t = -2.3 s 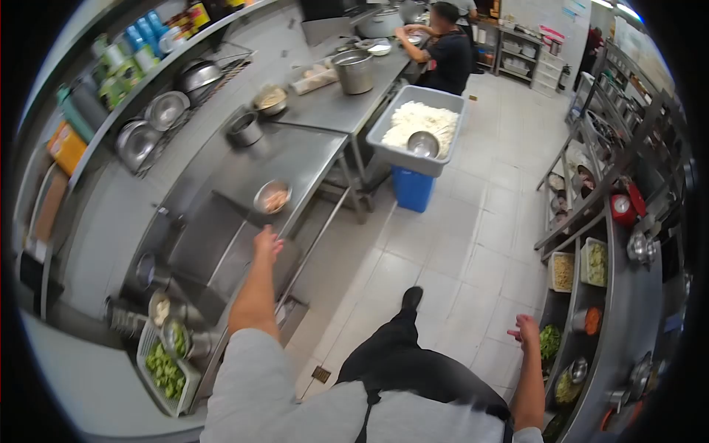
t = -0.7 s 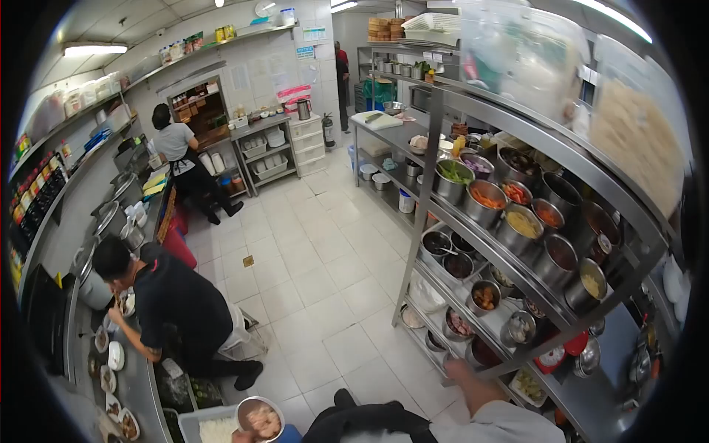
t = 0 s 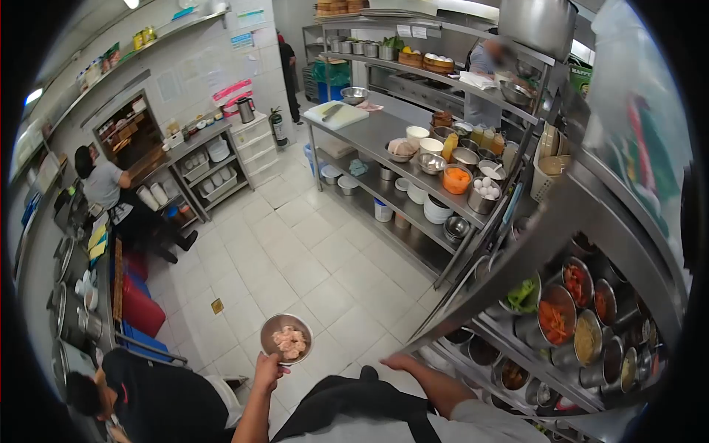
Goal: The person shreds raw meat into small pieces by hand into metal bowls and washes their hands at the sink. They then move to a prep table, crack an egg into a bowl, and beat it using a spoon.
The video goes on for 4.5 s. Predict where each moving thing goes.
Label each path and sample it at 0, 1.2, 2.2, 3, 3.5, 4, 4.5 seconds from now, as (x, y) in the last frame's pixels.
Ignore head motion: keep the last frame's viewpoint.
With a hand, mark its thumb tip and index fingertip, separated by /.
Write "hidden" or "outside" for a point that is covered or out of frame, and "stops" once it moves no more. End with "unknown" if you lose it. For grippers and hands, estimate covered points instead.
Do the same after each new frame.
small metal bowl of raw meat pieces: (286, 339) (323, 146) (370, 133) stops
pink cloth: (371, 107) (371, 107) (366, 105) (392, 116) (364, 104) stops
left hand: (278, 358)/(281, 353) (315, 150)/(317, 151) (333, 104)/(338, 109) (319, 102)/(323, 107) (342, 92)/(339, 95) (340, 95)/(338, 98) (357, 119)/(358, 120)
right hand: (378, 363)/(390, 367) (382, 241)/(385, 251) (363, 102)/(368, 103) (390, 114)/(393, 114) (362, 102)/(366, 101) (358, 101)/(362, 99) (379, 111)/(386, 115)

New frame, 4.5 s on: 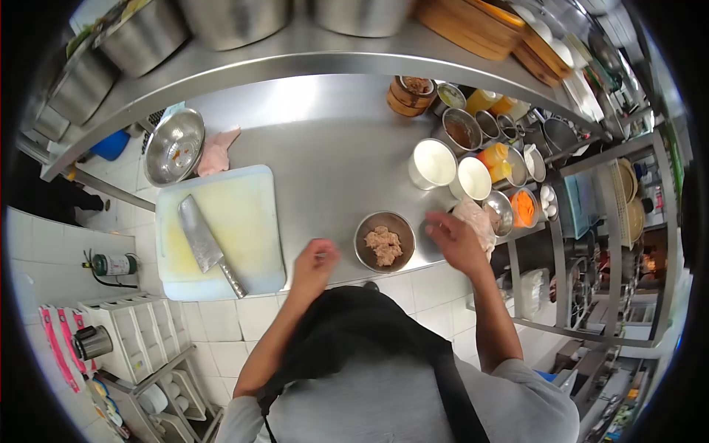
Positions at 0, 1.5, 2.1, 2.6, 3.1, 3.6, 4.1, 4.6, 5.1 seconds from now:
small metal bowl of raw meat pieces: (384, 241) (384, 241) (384, 241) (384, 241) (384, 241) (384, 241) (384, 241) (304, 171) (245, 103)
white paper tub: (432, 164) (410, 183) (403, 232) (410, 221) (404, 210) (396, 201) stops
clear plastic tub: hidden (408, 188) (390, 229) (360, 213) (301, 220) (352, 131) (307, 105) stops
left hand: (332, 251)/(329, 245) (354, 265)/(343, 242) (411, 263)/(374, 192) (359, 236)/(341, 187) (243, 244)/(308, 205) (287, 268)/(304, 259) (297, 245)/(306, 247) (288, 185)/(288, 193) (242, 101)/(243, 105)
right hand: (427, 232)/(429, 217) (421, 193)/(419, 191) (441, 235)/(422, 227) (447, 223)/(430, 215) (393, 233)/(397, 217) (369, 132)/(371, 134) (348, 127)/(348, 132) (436, 298)/(432, 298) (422, 389)/(419, 392)

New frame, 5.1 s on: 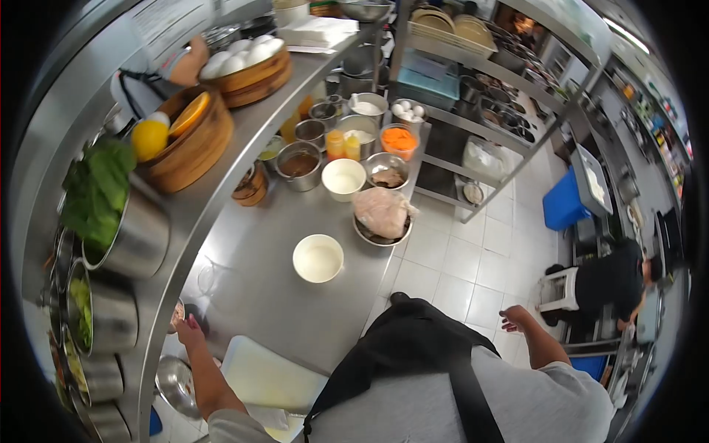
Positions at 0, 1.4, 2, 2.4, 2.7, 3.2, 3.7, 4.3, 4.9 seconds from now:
small steel mixing bowl: hidden hidden (421, 169) (452, 275) (416, 347) hidden hidden (446, 420) outside
white egg: hidden hidden hidden hidden hidden hidden hidden (441, 320) outside
left hand: (175, 315)/(178, 315) (399, 321)/(359, 318) (400, 321)/(358, 314) (442, 302)/(446, 302) (430, 356)/(425, 352) (466, 393)/(463, 390) unknown
right hand: (499, 314)/(501, 317) (404, 183)/(400, 177) (429, 169)/(426, 170) (468, 279)/(465, 279) (467, 279)/(451, 278) (405, 106)/(401, 96) unknown

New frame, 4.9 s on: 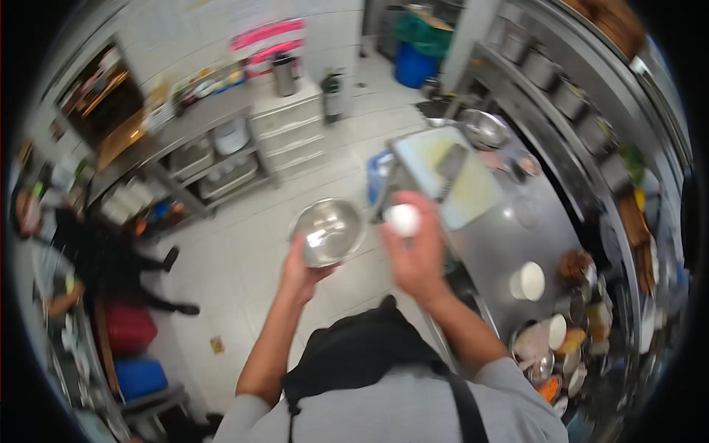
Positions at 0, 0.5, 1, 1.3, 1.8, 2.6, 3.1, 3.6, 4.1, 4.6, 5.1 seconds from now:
small steel mixing bowl: (328, 233) (338, 187) (364, 85) (413, 65) (405, 98) (410, 95) (413, 99) (386, 111) (402, 111) (470, 218) (538, 292)
white egg: (402, 220) (402, 159) (449, 136) (446, 119) (414, 87) (418, 81) (424, 55) hidden hidden hidden hidden
left hand: (299, 234)/(319, 234) (333, 180)/(344, 188) (357, 97)/(360, 95) (396, 69)/(403, 49) (397, 99)/(400, 97) (402, 96)/(405, 94) (404, 95)/(407, 99) (378, 105)/(378, 109) (393, 98)/(395, 110) (470, 195)/(465, 212) (544, 269)/(538, 284)
right hand: (381, 231)/(393, 203) (398, 169)/(405, 150) (450, 133)/(442, 130) (441, 117)/(439, 114) (409, 91)/(415, 86) (411, 84)/(420, 81) (416, 54)/(425, 53) (431, 82)/(443, 82) (442, 191)/(453, 193) (448, 304)/(456, 305) (481, 382)/(480, 385)

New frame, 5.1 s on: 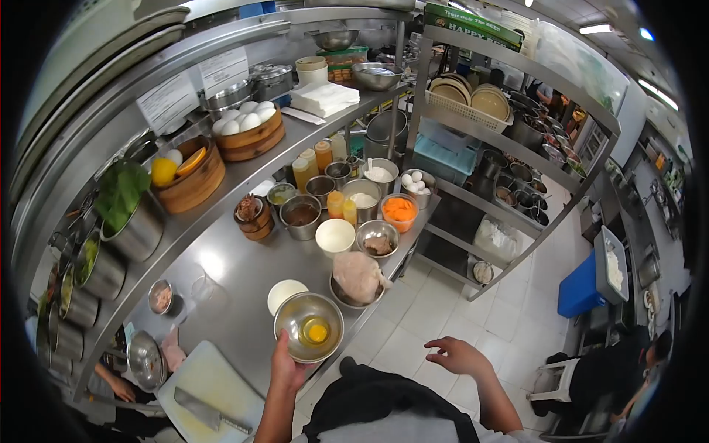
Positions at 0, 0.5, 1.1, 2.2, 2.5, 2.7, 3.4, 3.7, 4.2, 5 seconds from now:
small steel mixing bowl: (309, 327) (280, 294) (307, 303) (340, 270) (339, 264) (332, 270) (281, 326) (267, 368) (296, 430) (319, 437)
metal spoon: hidden hidden hidden (348, 160) (345, 159) (342, 150) (309, 300) (298, 360) (298, 412) (322, 412)
left hand: (280, 330)/(299, 326) (255, 298)/(269, 297) (296, 310)/(303, 309) (332, 274)/(334, 275) (330, 270)/(333, 269) (323, 274)/(325, 274) (268, 347)/(274, 336) (255, 392)/(262, 380) outside outside
right hand: (428, 358)/(428, 347) (401, 254)/(399, 248) (355, 143)/(359, 144) (354, 153)/(351, 151) (348, 148)/(346, 149) (348, 138)/(346, 137) (345, 274)/(334, 279) (323, 331)/(318, 333) (302, 387)/(303, 386) (320, 391)/(320, 391)

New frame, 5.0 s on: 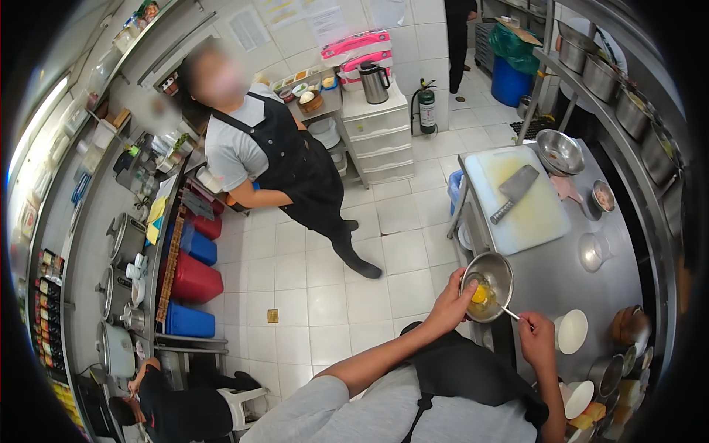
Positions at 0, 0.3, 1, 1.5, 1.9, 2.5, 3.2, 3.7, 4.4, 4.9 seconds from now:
small steel mixing bowl: (486, 287) (501, 291) (515, 294) (519, 297) (521, 297) (522, 296) (524, 301) (520, 308) stops
metal spoon: (503, 308) (518, 313) (522, 319) (525, 324) (526, 321) (528, 317) (530, 323) (525, 337) (526, 334) (530, 330)
left hand: (476, 282)/(465, 271) (490, 286)/(474, 271) (506, 285)/(503, 278) (511, 289)/(507, 281) (513, 289)/(509, 280) (515, 290)/(509, 282) (518, 292)/(513, 285) (518, 289)/(511, 287) stops
right hand: (524, 321)/(522, 321) (534, 330)/(531, 329) (535, 338)/(532, 336) (535, 340)/(531, 338) (534, 340)/(529, 339) (535, 340)/(530, 338) (536, 343)/(531, 341) stops

